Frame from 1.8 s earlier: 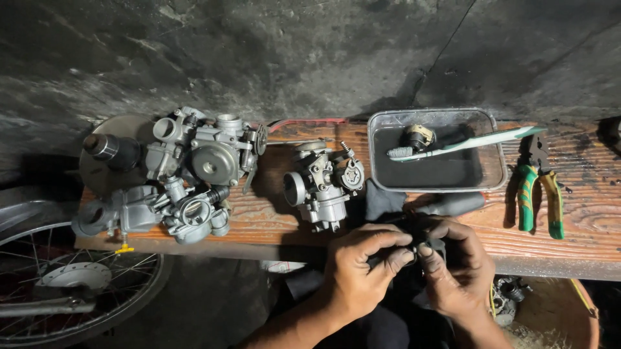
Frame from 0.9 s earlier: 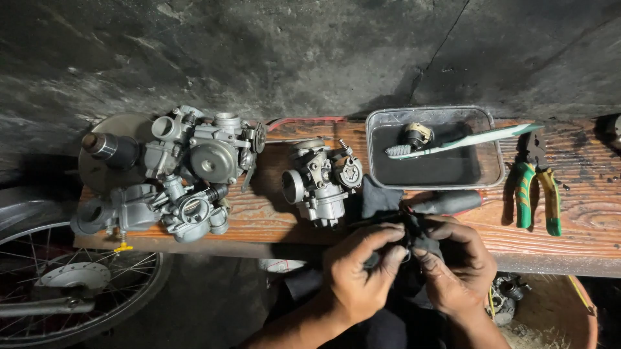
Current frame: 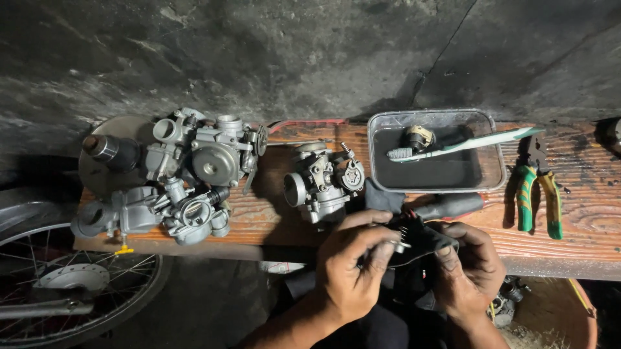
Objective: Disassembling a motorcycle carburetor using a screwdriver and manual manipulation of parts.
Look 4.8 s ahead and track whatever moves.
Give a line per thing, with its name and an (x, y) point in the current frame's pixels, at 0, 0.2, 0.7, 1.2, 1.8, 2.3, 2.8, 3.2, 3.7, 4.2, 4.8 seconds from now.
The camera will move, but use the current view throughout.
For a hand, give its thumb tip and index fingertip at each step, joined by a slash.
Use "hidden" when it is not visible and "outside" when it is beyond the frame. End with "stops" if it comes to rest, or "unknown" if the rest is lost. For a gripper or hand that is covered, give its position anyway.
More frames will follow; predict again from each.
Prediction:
small metal cover with spring: (399, 244) (403, 242) (405, 248) (402, 250) (382, 237) (367, 237) (359, 239) (369, 207) (336, 180) (333, 176) (331, 178)
dark grey rag: (412, 237) (414, 238) (412, 240) (413, 241) (402, 245) (372, 253) stops
left hand: (386, 243)/(395, 234) (397, 245)/(405, 235) (401, 245)/(405, 236) (398, 245)/(401, 239) (369, 243)/(370, 233) (356, 242)/(353, 233) (349, 245)/(348, 238) (300, 224)/(300, 210) (289, 186)/(301, 151) (293, 179)/(306, 150) (294, 178)/(309, 150)
right hand: (442, 247)/(451, 232) (429, 258)/(440, 238) (426, 258)/(437, 242) (421, 259)/(435, 245) (434, 292)/(432, 247) (378, 264)/(396, 235) (357, 253)/(370, 227) (367, 229)/(381, 194) (338, 200)/(336, 167) (336, 195)/(333, 164) (331, 196)/(330, 165)

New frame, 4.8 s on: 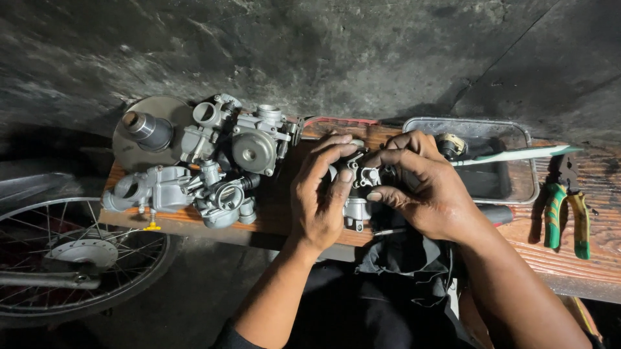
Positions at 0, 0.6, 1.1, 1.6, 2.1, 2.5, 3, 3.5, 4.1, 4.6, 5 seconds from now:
silver carburetor with round domed cap: (352, 184) (353, 177) (351, 176) (351, 176) (352, 174) (352, 174) (351, 175) (351, 179) (348, 176) stops
left hand: (345, 173)/(356, 148) (369, 173)/(359, 147) (380, 177)/(363, 145) (373, 179)/(359, 149) (377, 175)/(359, 150) (376, 177)/(361, 148) (369, 181)/(358, 152) (366, 181)/(341, 144) (365, 180)/(340, 143) stops

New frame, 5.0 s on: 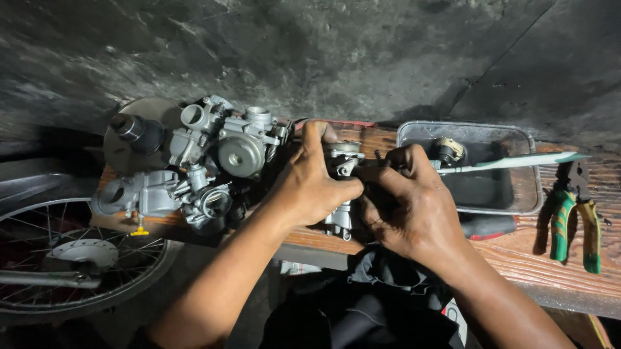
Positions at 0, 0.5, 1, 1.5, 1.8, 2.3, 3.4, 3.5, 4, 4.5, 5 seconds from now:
silver carburetor with round domed cap: (342, 178) (342, 179) (347, 189) (350, 188) (353, 190) (355, 190) (359, 191) (360, 191) (360, 191) (365, 193) (364, 197)
small metal cover with spring: hidden hidden (350, 189) (351, 193) (357, 195) (359, 199) (362, 201) (364, 201) (364, 200) (367, 203) (368, 213)
dark grey rag: (390, 269) (390, 269) (390, 269) (390, 269) (372, 256) (392, 271) stops
black and red screwdriver: (483, 226) (483, 226) (483, 226) (483, 226) (483, 226) (439, 237) (433, 246) stops
left hand: (353, 185)/(331, 145) (354, 189)/(333, 147) (349, 195)/(325, 153) (351, 196)/(326, 154) (357, 200)/(331, 154) (360, 200)/(332, 155) (363, 205)/(342, 158) (364, 204)/(342, 158) (365, 206)/(344, 157) (369, 212)/(347, 159) (367, 223)/(346, 168)
right hand: (365, 202)/(358, 175) (368, 213)/(364, 169) (479, 271)/(500, 231) (447, 277)/(449, 251) (393, 296)/(408, 252) (456, 276)/(489, 238) (511, 240)/(525, 226) (504, 231)/(527, 234) (508, 232)/(524, 238) (513, 241)/(523, 228) (420, 234)/(434, 225)

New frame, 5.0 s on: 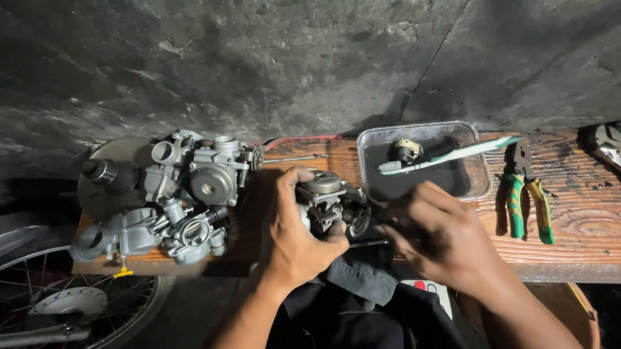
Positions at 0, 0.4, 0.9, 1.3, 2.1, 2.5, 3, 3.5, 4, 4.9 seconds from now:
black and red screwdriver: (378, 242) (378, 242) (378, 242) (378, 242) (378, 242) (378, 242) (378, 242) (407, 241) (452, 256) (448, 223)
left hand: (337, 228)/(309, 180) (341, 230)/(313, 177) (340, 230)/(315, 179) (341, 228)/(313, 179) (345, 222)/(314, 169) (341, 224)/(310, 172) (337, 222)/(301, 176) (338, 224)/(302, 179) (340, 220)/(302, 177) (342, 221)/(308, 176)
right hand: (383, 231)/(394, 221) (354, 217)/(348, 203) (359, 218)/(354, 203) (349, 217)/(350, 210) (351, 212)/(357, 216) (356, 219)/(361, 218) (365, 240)/(349, 202) (431, 261)/(434, 224) (481, 283)/(494, 251) (487, 247)/(528, 226)

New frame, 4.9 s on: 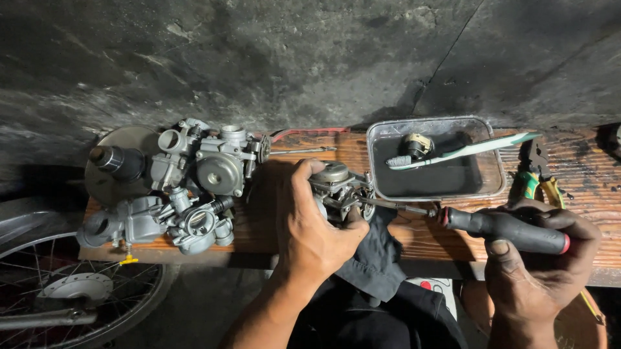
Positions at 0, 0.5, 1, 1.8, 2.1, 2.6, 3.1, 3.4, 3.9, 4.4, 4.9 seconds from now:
silver carburetor with round domed cap: (339, 194) (340, 193) (344, 192) (345, 193) (345, 193) (348, 190) (349, 191) (345, 190) (346, 197) (329, 217) (320, 225)
black and red screwdriver: (461, 219) (458, 219) (460, 226) (460, 218) (461, 219) (463, 223) (468, 223) (468, 222) (469, 227) (457, 259) (446, 281)
left hand: (350, 214)/(317, 167) (351, 214)/(318, 167) (355, 216)/(328, 169) (354, 216)/(332, 169) (356, 216)/(330, 167) (358, 212)/(329, 164) (357, 215)/(331, 166) (355, 214)/(325, 167) (356, 222)/(329, 175) (347, 239)/(309, 225) (340, 244)/(301, 236)
right hand: (501, 245)/(546, 225) (497, 242)/(540, 224) (514, 248)/(551, 225) (520, 237)/(545, 205) (529, 235)/(548, 200) (518, 241)/(549, 205) (528, 248)/(557, 204) (522, 254)/(540, 232) (522, 259)/(559, 221) (511, 293)/(552, 270) (481, 310)/(483, 294)

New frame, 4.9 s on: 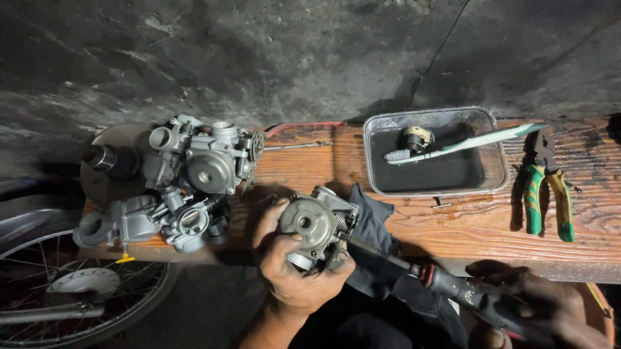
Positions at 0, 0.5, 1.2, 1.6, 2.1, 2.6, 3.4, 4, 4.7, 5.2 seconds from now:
black and red screwdriver: (444, 282) (444, 283) (439, 265) (437, 263) (446, 255) (454, 237) (450, 234) (452, 242) stops
right hand: (481, 312)/(483, 295) (491, 327)/(481, 305) (494, 305)/(516, 267) (503, 282)/(505, 256) (512, 275)/(522, 242) (519, 254)/(529, 210) (509, 246)/(538, 211) (526, 260)/(536, 219) (519, 258)/(533, 224) (516, 263)/(510, 233)

